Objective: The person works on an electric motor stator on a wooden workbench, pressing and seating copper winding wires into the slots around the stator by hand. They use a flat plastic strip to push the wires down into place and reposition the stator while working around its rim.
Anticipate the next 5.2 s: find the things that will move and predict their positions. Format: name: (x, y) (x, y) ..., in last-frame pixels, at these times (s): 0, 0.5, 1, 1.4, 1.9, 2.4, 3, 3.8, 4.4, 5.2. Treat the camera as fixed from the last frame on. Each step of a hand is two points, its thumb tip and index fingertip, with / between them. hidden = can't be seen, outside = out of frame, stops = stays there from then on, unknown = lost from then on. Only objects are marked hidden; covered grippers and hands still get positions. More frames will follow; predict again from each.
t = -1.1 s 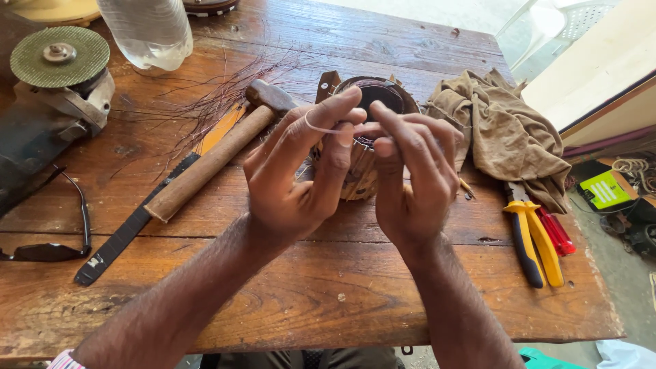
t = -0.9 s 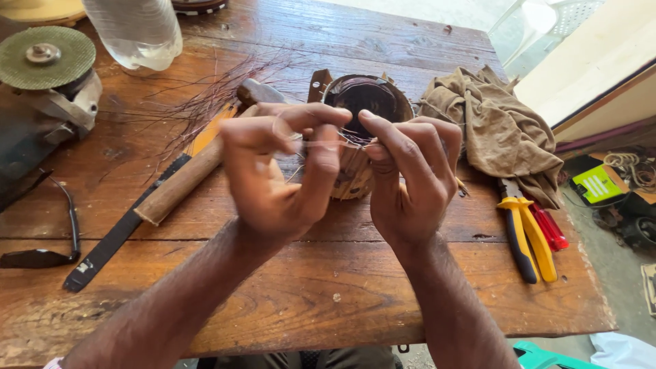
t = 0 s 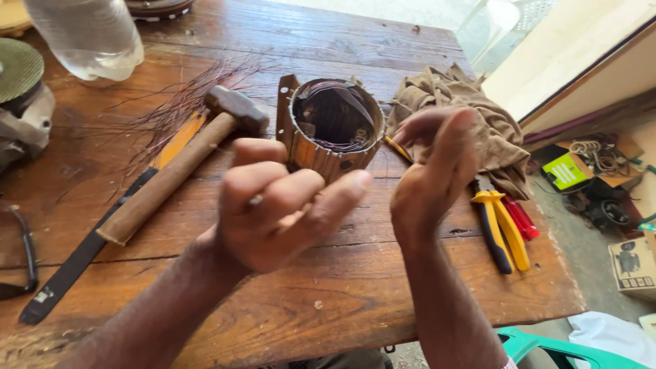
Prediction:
thin wire strand: (336, 147) (348, 147) (374, 143) (408, 139) (403, 137) (396, 142) (394, 140) (386, 131) (365, 138) (376, 113)
left hand: (364, 199)/(368, 183) (350, 170)/(348, 152) (357, 170)/(359, 154) (364, 183)/(369, 167) (356, 189)/(364, 173) (354, 189)/(362, 171) (353, 188)/(360, 170) (354, 176)/(355, 157) (340, 155)/(333, 142) (325, 133)/(321, 123)
right hand: (463, 117)/(418, 120) (359, 153)/(360, 144) (394, 124)/(399, 135) (471, 91)/(462, 110) (468, 89)/(448, 102) (470, 92)/(449, 90) (472, 89)/(458, 89) (472, 90)/(450, 85) (399, 114)/(393, 120) (469, 91)/(463, 99)

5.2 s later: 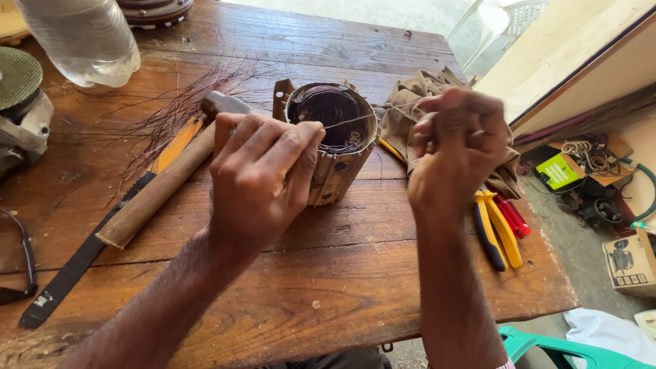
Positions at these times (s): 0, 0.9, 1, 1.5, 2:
thin wire strand: (369, 116) (386, 127) (384, 130) (381, 131) (347, 143)
left hand: (320, 136)/(316, 126) (196, 62)/(198, 61) (178, 58)/(178, 58) (188, 66)/(175, 64) (317, 152)/(317, 138)
right hand: (458, 94)/(453, 102) (401, 100)/(417, 85) (398, 101)/(414, 87) (401, 104)/(411, 92) (370, 129)/(355, 138)

